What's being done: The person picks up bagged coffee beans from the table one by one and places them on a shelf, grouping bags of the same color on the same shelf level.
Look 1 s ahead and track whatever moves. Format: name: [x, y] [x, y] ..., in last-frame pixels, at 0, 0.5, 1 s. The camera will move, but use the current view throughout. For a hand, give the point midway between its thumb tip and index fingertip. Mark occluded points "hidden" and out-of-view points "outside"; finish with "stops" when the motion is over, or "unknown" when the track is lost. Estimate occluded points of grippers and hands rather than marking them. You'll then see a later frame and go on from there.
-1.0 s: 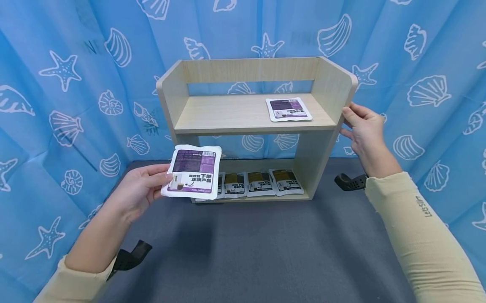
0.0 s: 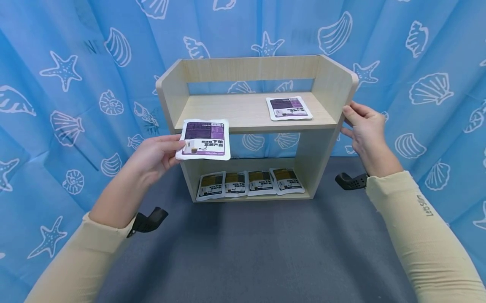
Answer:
purple and white coffee bag: [204, 139] [212, 124] [213, 113]
left hand: [191, 138] [197, 122] [198, 113]

